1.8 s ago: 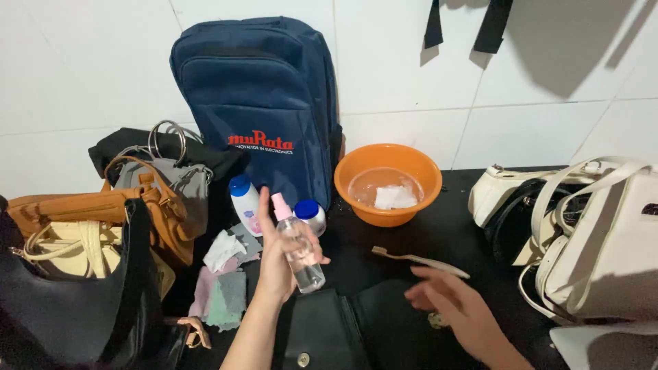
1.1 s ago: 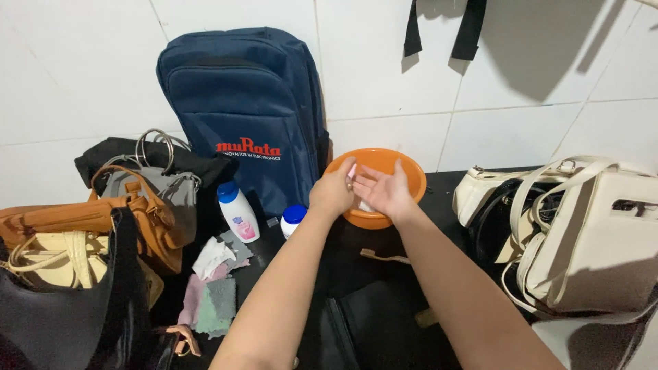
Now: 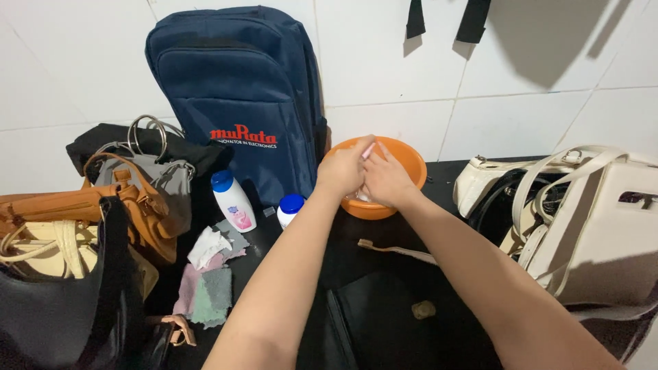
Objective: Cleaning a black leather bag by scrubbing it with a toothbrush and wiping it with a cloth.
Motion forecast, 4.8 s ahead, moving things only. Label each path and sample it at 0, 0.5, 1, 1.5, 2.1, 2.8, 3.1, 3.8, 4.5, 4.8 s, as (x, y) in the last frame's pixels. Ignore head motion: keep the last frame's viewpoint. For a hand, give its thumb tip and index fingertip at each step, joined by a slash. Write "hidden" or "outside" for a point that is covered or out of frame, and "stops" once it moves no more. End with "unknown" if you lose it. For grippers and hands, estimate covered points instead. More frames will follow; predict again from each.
clear spray bottle with pink top: (365, 162) (372, 163) (350, 162) (255, 218) (258, 228) stops
grey-green cleaning cloth: (212, 296) (212, 296) (212, 296) (212, 296) (212, 296) (292, 313) (457, 307) (380, 324) (384, 307) (368, 294)
left hand: (363, 167)/(376, 140) (369, 170)/(378, 139) (347, 170)/(354, 138) (268, 215)/(251, 209) (261, 224)/(234, 217) (298, 319)/(294, 308) (354, 342)/(366, 321) (335, 308)/(329, 290) (332, 306)/(331, 299) (332, 306)/(330, 297)
right hand: (360, 182)/(356, 168) (394, 134)/(382, 136) (363, 152)/(365, 165) (362, 176)/(369, 163) (382, 157)/(371, 149) (418, 355)/(401, 326) (448, 321)/(459, 301) (360, 354)/(351, 314) (371, 327)/(363, 295) (350, 325)/(337, 305)

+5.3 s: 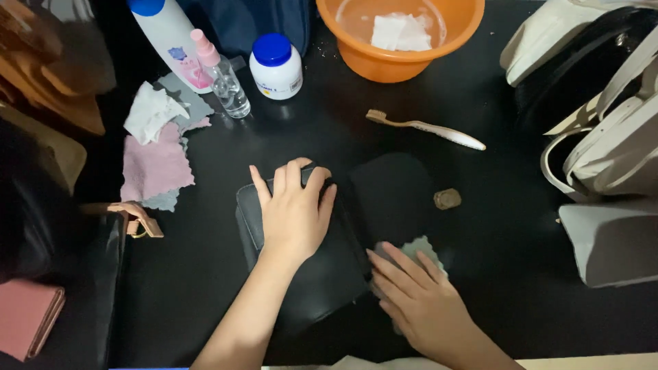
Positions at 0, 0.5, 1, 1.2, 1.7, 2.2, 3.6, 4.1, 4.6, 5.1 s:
grey-green cleaning cloth: (411, 267) (389, 166) (440, 255) (424, 250) (395, 190) (396, 218) (382, 168) (411, 237) (405, 236) (400, 188)
right hand: (384, 305)/(368, 274) (373, 166)/(383, 136) (424, 276)/(424, 230) (411, 273)/(401, 227) (366, 204)/(367, 164) (385, 187)/(381, 222) (358, 178)/(351, 153) (377, 281)/(367, 256) (371, 274)/(355, 238) (366, 193)/(361, 158)

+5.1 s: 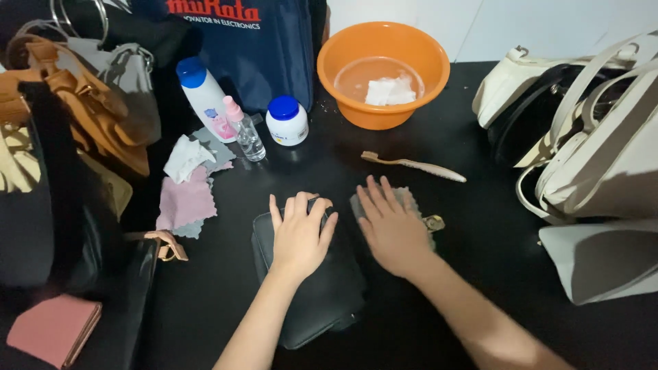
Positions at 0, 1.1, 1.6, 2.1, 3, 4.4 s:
grey-green cleaning cloth: (391, 214) (392, 220) (392, 245) (391, 251) (390, 258) (384, 241)
right hand: (362, 220)/(358, 190) (377, 222)/(376, 192) (373, 265)/(358, 230) (371, 285)/(363, 266) (368, 281)/(355, 251) (363, 271)/(353, 248)

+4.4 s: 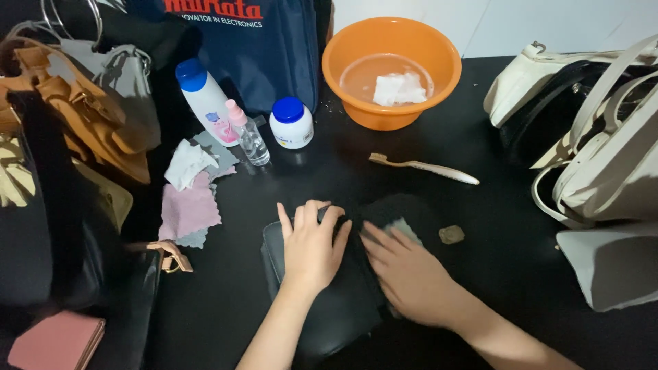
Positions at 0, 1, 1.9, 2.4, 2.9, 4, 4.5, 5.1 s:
grey-green cleaning cloth: (396, 247) (398, 214) (382, 224) (393, 239) (405, 268) (399, 232) (393, 241) (403, 247)
right hand: (375, 279)/(364, 254) (370, 211)/(371, 182) (371, 262)/(356, 235) (380, 282)/(366, 257) (397, 295)/(383, 258) (382, 259)/(376, 222) (386, 281)/(375, 263) (390, 286)/(380, 241)

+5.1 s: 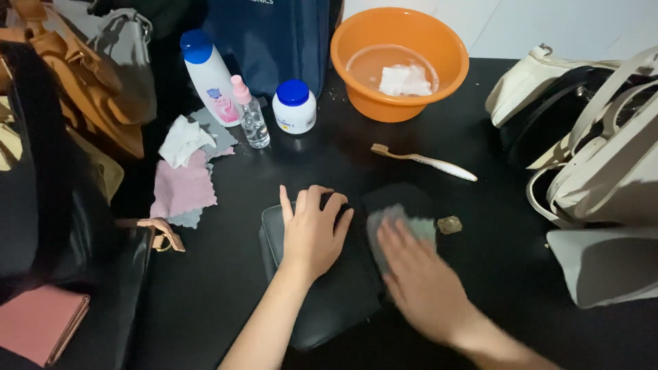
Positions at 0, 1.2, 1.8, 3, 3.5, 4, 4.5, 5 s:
grey-green cleaning cloth: (400, 238) (423, 225) (408, 282) (386, 225) (394, 201) (399, 269) (383, 227) (427, 235)
right hand: (384, 276)/(378, 232) (400, 249)/(413, 211) (407, 329)/(384, 284) (374, 261)/(358, 232) (376, 222)/(367, 190) (396, 305)/(376, 291) (374, 272)/(361, 245) (410, 259)/(406, 223)

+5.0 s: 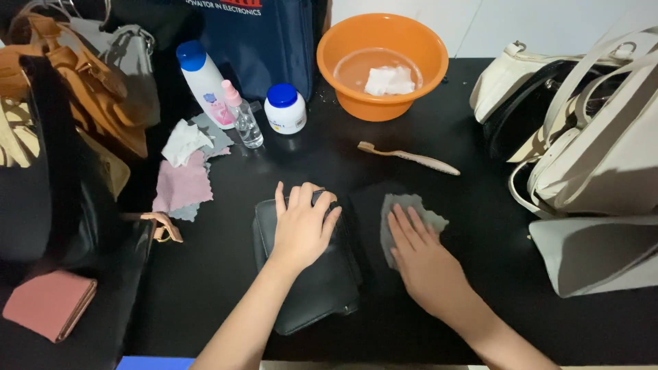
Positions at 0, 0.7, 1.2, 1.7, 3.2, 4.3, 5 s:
grey-green cleaning cloth: (410, 227) (396, 287) (402, 231) (432, 201) (353, 183) (400, 302) (463, 332)
left hand: (336, 210)/(332, 203) (335, 206)/(332, 199) (391, 213)/(374, 181) (384, 220)/(404, 195) (398, 193)/(387, 162) (366, 282)/(399, 272) (451, 323)/(472, 299)
right hand: (394, 251)/(390, 216) (415, 301)/(389, 301) (477, 198)/(404, 201) (467, 189)/(399, 178) (407, 186)/(404, 182) (442, 270)/(393, 227) (514, 226)/(477, 190)

